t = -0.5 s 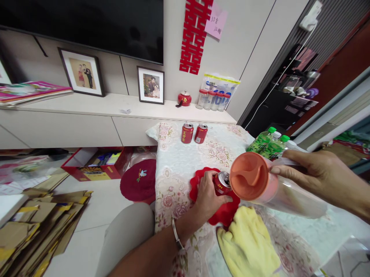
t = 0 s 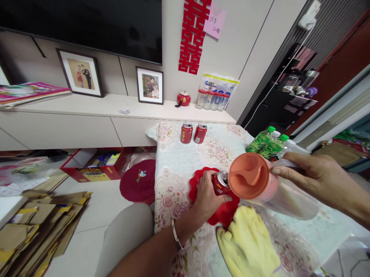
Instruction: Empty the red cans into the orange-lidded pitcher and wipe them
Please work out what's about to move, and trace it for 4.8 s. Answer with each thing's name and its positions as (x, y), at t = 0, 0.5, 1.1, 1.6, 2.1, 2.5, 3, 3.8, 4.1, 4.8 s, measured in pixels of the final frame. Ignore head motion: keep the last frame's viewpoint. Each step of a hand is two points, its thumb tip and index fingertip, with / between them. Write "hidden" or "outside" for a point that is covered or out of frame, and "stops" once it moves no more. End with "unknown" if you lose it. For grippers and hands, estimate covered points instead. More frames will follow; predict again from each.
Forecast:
clear pitcher with orange lid: hidden (266, 185) (263, 177) (263, 174) (269, 173) (283, 175) (287, 181) (311, 191) (315, 196) (301, 191)
yellow cloth with purple trim: (248, 244) (248, 244) (248, 244) (248, 244) (248, 244) (248, 244) (248, 244) (260, 249) stops
left hand: (229, 200)/(217, 176) (227, 195)/(215, 174) (224, 195)/(214, 174) (224, 194)/(215, 174) (224, 194)/(214, 173) (224, 192)/(214, 173) (222, 195)/(214, 174) outside/(260, 239) (246, 250)/(249, 235) (252, 251)/(251, 228)

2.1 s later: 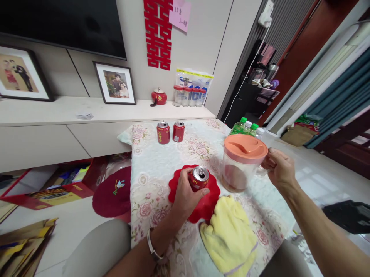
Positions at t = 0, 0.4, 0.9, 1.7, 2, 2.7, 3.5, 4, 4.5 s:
clear pitcher with orange lid: (242, 162) (256, 161) (261, 166) (281, 171) (284, 176) (273, 173) (297, 189) (302, 202) (306, 204)
yellow cloth with purple trim: (229, 235) (229, 235) (229, 235) (239, 235) (237, 237) (238, 235) (255, 202) (256, 193) (258, 198)
left hand: (205, 189)/(194, 171) (204, 188)/(193, 170) (203, 191)/(193, 172) (237, 265)/(238, 226) (228, 239)/(230, 223) (232, 238)/(230, 217) (239, 196)/(240, 172) (245, 173)/(251, 154) (245, 181)/(256, 163)
right hand: (265, 148)/(275, 163) (290, 149)/(291, 166) (297, 155)/(293, 168) (316, 166)/(328, 184) (320, 169)/(333, 185) (311, 163)/(322, 180) (325, 180)/(332, 196) (328, 197)/(326, 205) (331, 197)/(329, 199)

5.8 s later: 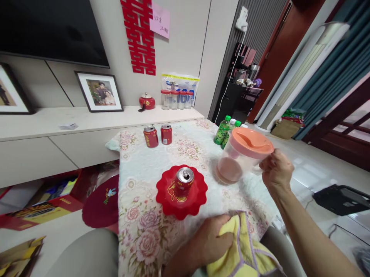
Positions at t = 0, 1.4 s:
clear pitcher with orange lid: (242, 155) (230, 160)
right hand: (270, 148)/(276, 163) (234, 241)/(233, 201)

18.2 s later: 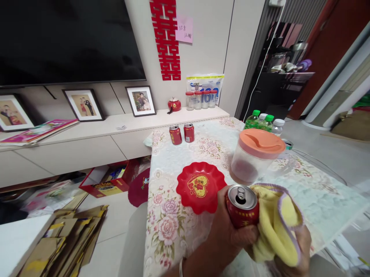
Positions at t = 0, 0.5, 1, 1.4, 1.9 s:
open red can: (241, 208) (259, 225) (235, 200) (233, 198) (245, 207)
yellow cloth with purple trim: (276, 223) (267, 220) (258, 218) (255, 218) (263, 231)
left hand: (270, 246)/(241, 191) outside/(253, 202) (254, 223)/(227, 179) (249, 212)/(229, 178) (264, 240)/(236, 183)

